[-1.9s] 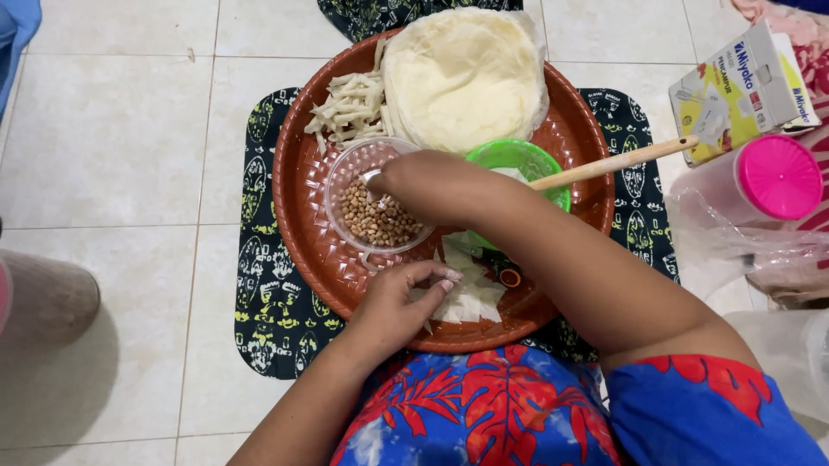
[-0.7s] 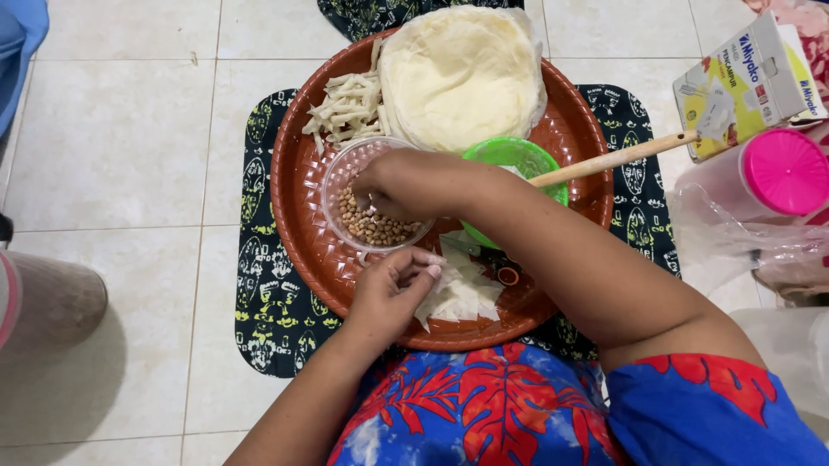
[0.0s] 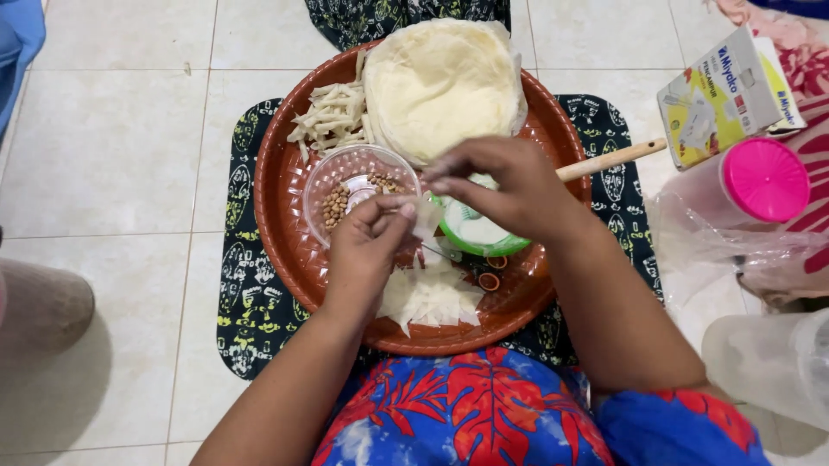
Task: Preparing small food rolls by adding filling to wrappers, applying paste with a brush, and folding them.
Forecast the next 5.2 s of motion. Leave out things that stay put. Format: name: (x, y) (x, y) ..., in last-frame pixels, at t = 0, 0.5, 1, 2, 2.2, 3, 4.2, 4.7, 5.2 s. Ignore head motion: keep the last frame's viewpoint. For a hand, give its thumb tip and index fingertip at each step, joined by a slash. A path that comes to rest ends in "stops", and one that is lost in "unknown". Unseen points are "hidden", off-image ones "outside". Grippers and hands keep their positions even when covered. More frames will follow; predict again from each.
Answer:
small piece of pastry wrapper: (426, 214) (450, 205) (454, 205) (462, 219) (459, 216) (463, 219) (463, 226) stops
left hand: (406, 212)/(409, 201) (434, 210)/(433, 188) (448, 219)/(436, 183) (463, 230)/(451, 195) (460, 229)/(448, 195) (471, 245)/(456, 189) (457, 235)/(459, 191) (462, 244)/(469, 193) (461, 243)/(474, 190)
right hand: (434, 193)/(434, 177) (455, 221)/(458, 213) (459, 229)/(460, 216) (465, 225)/(472, 223) (463, 233)/(466, 229) (476, 225)/(472, 225) (472, 229)/(473, 231) (467, 242)/(470, 241) (471, 235)/(474, 238)

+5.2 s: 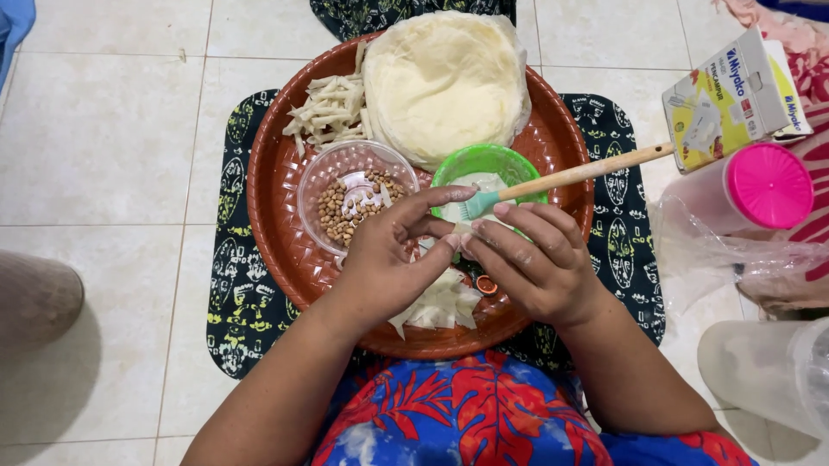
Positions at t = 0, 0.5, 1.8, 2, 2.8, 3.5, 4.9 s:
wooden-handled brush with teal head: (567, 176) (567, 176) (567, 176) (567, 176) (608, 186) (653, 237) (642, 237)
small piece of pastry wrapper: (460, 233) (460, 236) (472, 212) (461, 191) (458, 186) (461, 199) (458, 201)
left hand: (456, 244)/(471, 190) (455, 253)/(465, 190) (484, 226)/(475, 214) (460, 200)/(463, 194) (462, 198)/(456, 191) (462, 210)/(460, 203) (464, 213)/(459, 205)
right hand: (466, 237)/(469, 239) (468, 244)/(471, 242) (486, 215)/(492, 215) (543, 194)/(572, 170) (587, 183)/(585, 176) (624, 237)/(646, 216) (618, 232)/(630, 221)

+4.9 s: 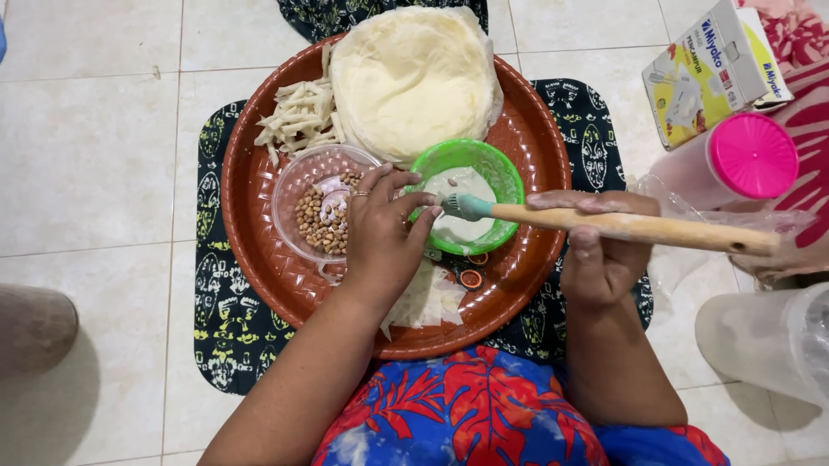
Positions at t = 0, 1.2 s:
wooden-handled brush with teal head: (609, 225) (528, 172)
right hand: (584, 222)/(595, 210) (549, 166)/(583, 132)

